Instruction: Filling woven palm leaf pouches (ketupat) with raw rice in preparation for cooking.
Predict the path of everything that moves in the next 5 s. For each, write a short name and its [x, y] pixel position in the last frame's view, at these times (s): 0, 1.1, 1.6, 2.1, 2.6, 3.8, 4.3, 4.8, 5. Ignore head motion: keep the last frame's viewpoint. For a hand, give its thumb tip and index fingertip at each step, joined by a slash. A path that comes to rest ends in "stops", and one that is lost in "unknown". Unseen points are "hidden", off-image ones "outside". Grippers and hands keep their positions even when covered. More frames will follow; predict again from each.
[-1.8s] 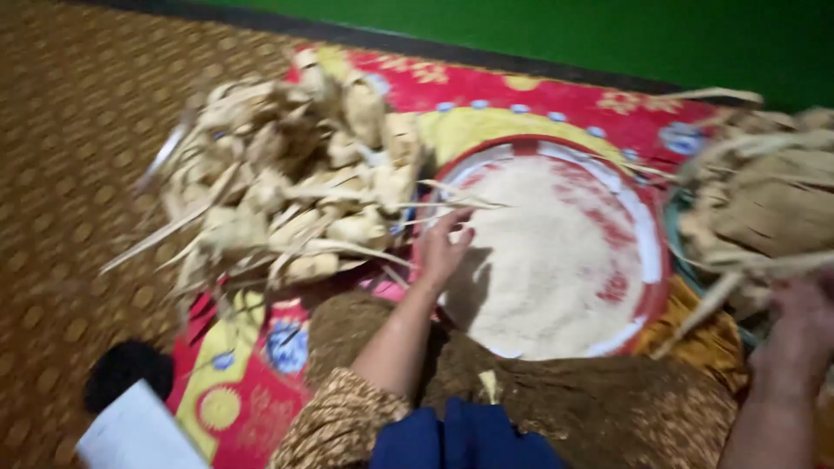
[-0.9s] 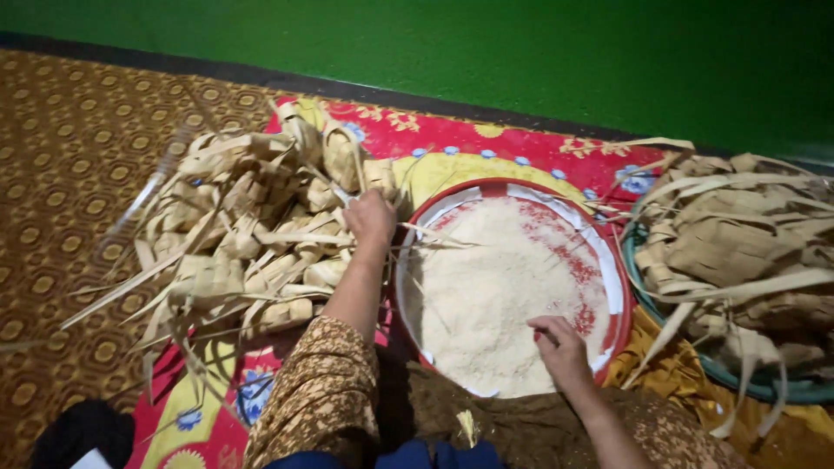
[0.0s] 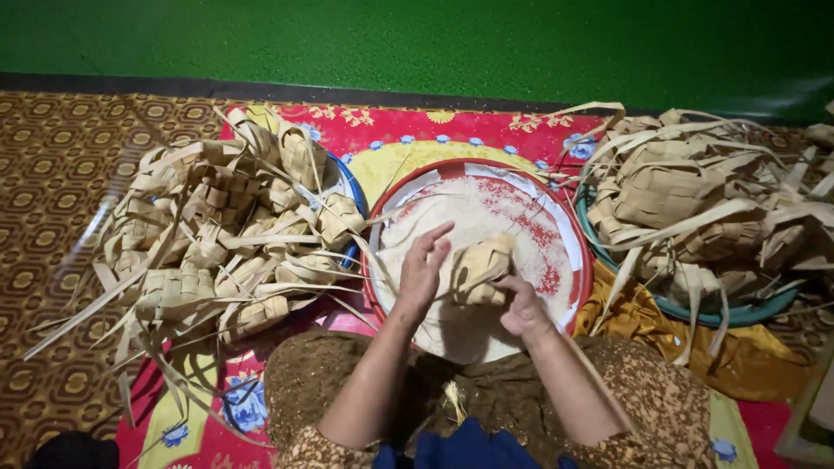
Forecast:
woven palm leaf ketupat pouch: [481, 271] [464, 287] [450, 277] [459, 289] [444, 284] [396, 256] [392, 234] [404, 243] [430, 253]
left hand: [449, 241]/[453, 223] [461, 321]/[466, 261] [466, 306]/[446, 253] [470, 321]/[461, 262] [451, 317]/[463, 260] [411, 263]/[387, 220] [413, 251]/[380, 204] [419, 257]/[393, 212] [448, 267]/[426, 223]
right hand: [468, 259]/[481, 260] [482, 282]/[477, 266] [509, 266]/[505, 261] [483, 267]/[475, 261] [465, 277]/[465, 256] [422, 335]/[436, 337] [414, 296]/[413, 286] [446, 266]/[443, 252] [476, 300]/[467, 281]

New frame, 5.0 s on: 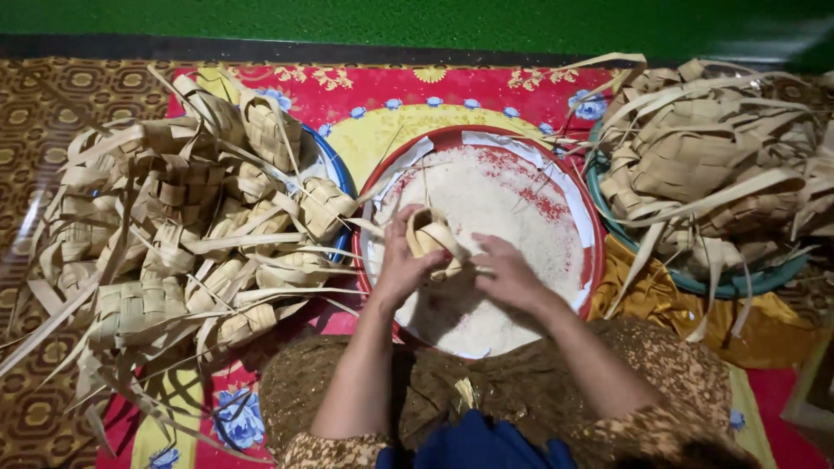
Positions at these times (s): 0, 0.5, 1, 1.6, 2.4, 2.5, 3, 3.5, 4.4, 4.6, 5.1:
woven palm leaf ketupat pouch: [434, 242] [455, 260] [458, 266] [454, 267] [455, 268] [455, 268] [450, 267] [452, 268] stops
left hand: [454, 256]/[424, 207] [474, 271]/[449, 231] [473, 277]/[447, 233] [475, 273]/[446, 234] [469, 269]/[439, 231] [471, 269]/[439, 231] [466, 280]/[439, 235] [468, 279]/[439, 235] [471, 286]/[447, 222] [471, 283]/[448, 224] [469, 280]/[448, 233]
right hand: [481, 286]/[469, 265] [512, 249]/[509, 247] [525, 171]/[507, 182] [532, 225]/[517, 219] [536, 166]/[495, 178] [543, 187]/[513, 189] [510, 228]/[494, 229] [506, 186]/[484, 197] [453, 232]/[453, 225] [452, 229]/[451, 223] [522, 255]/[534, 267]

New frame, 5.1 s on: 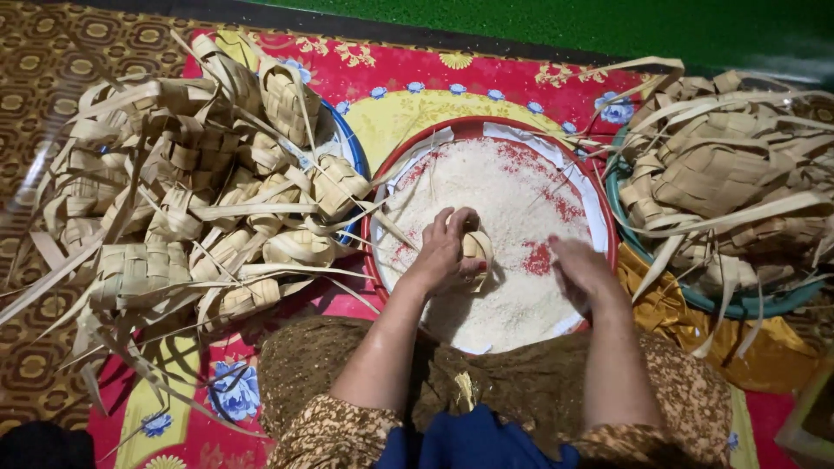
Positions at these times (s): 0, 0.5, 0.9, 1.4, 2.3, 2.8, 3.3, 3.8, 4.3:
right hand: [542, 248]/[550, 262] [538, 229]/[529, 222] [560, 157]/[542, 163] [547, 208]/[543, 203] [554, 150]/[530, 160] [526, 169]/[513, 169] [535, 193]/[519, 196] [477, 226]/[471, 228] [457, 235]/[463, 251]

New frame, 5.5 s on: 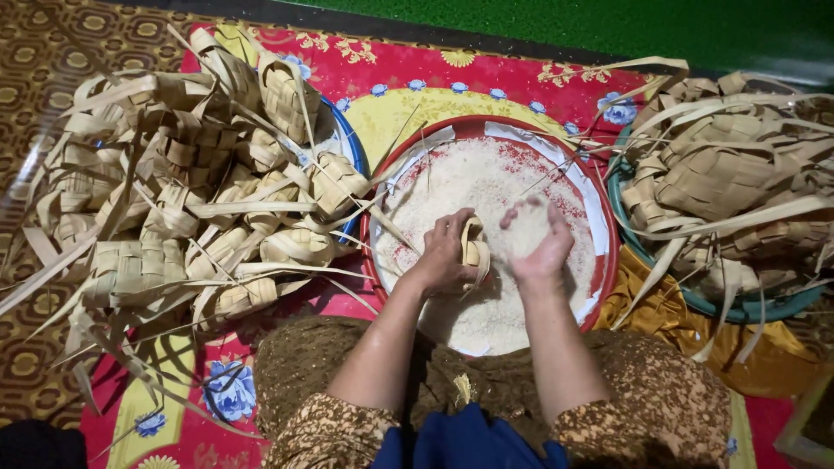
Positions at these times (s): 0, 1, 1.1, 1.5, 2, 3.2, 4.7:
woven palm leaf ketupat pouch: [473, 254] [472, 251] [472, 250] [472, 251] [472, 251] [471, 250] [422, 206]
left hand: [484, 277]/[472, 210] [484, 278]/[468, 211] [479, 276]/[466, 210] [480, 276]/[469, 209] [483, 275]/[462, 210] [477, 280]/[466, 215] [437, 231]/[402, 167]
right hand: [554, 204]/[533, 200] [523, 214]/[530, 189] [485, 217]/[484, 195] [528, 208]/[513, 202] [506, 207]/[496, 204] [482, 223]/[485, 210] [457, 231]/[453, 207]

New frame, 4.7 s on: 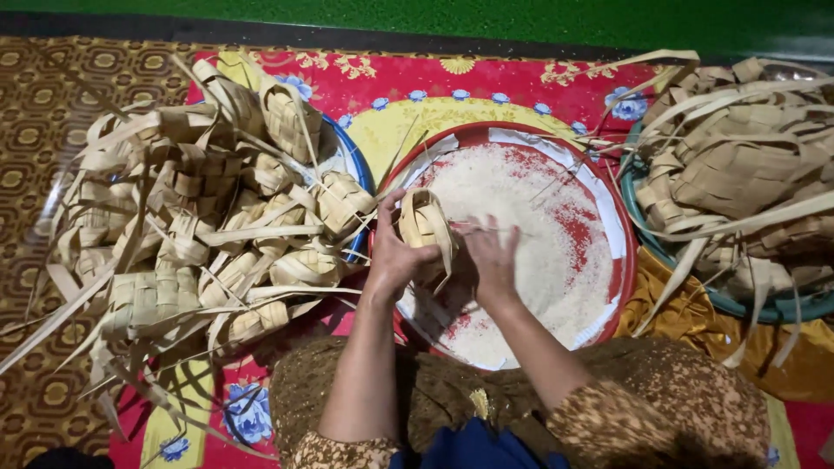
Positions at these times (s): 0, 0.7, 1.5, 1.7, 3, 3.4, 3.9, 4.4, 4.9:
woven palm leaf ketupat pouch: [425, 229] [420, 224] [443, 242] [455, 250] [456, 269] [466, 270] stops
left hand: [441, 254]/[403, 190] [433, 252]/[390, 187] [459, 271]/[425, 205] [466, 275]/[438, 211] [463, 282]/[462, 224] [486, 292]/[476, 236] [482, 300]/[472, 236] [481, 299]/[468, 235] [481, 300]/[465, 234]
right hand: [463, 250]/[459, 225] [420, 223]/[421, 198] [485, 182]/[477, 169] [480, 185]/[470, 174] [479, 289]/[471, 285] [535, 267]/[528, 254] [534, 251]/[523, 250] [556, 177]/[531, 194] [552, 226]/[542, 221]

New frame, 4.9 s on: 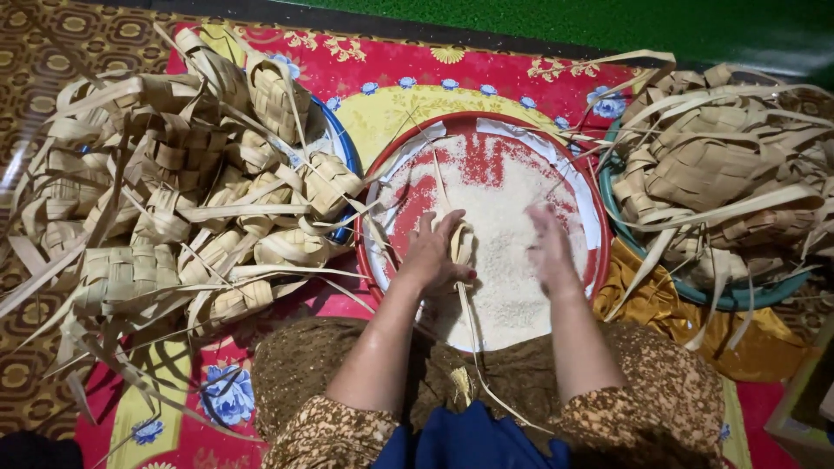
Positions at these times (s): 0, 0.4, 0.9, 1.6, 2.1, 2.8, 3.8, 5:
woven palm leaf ketupat pouch: [459, 249] [457, 248] [454, 248] [460, 248] [457, 252] [466, 243] [466, 251] [482, 236]
left hand: [476, 276]/[462, 213] [476, 277]/[464, 215] [478, 275]/[464, 217] [473, 273]/[462, 222] [474, 292]/[454, 217] [466, 292]/[459, 198] [460, 289]/[471, 217] [491, 238]/[472, 215]
right hand: [546, 207]/[534, 203] [527, 207]/[509, 208] [544, 161]/[522, 175] [516, 226]/[501, 224] [455, 256]/[455, 250] [462, 251]/[468, 242] [449, 269]/[464, 256] [491, 242]/[495, 233]

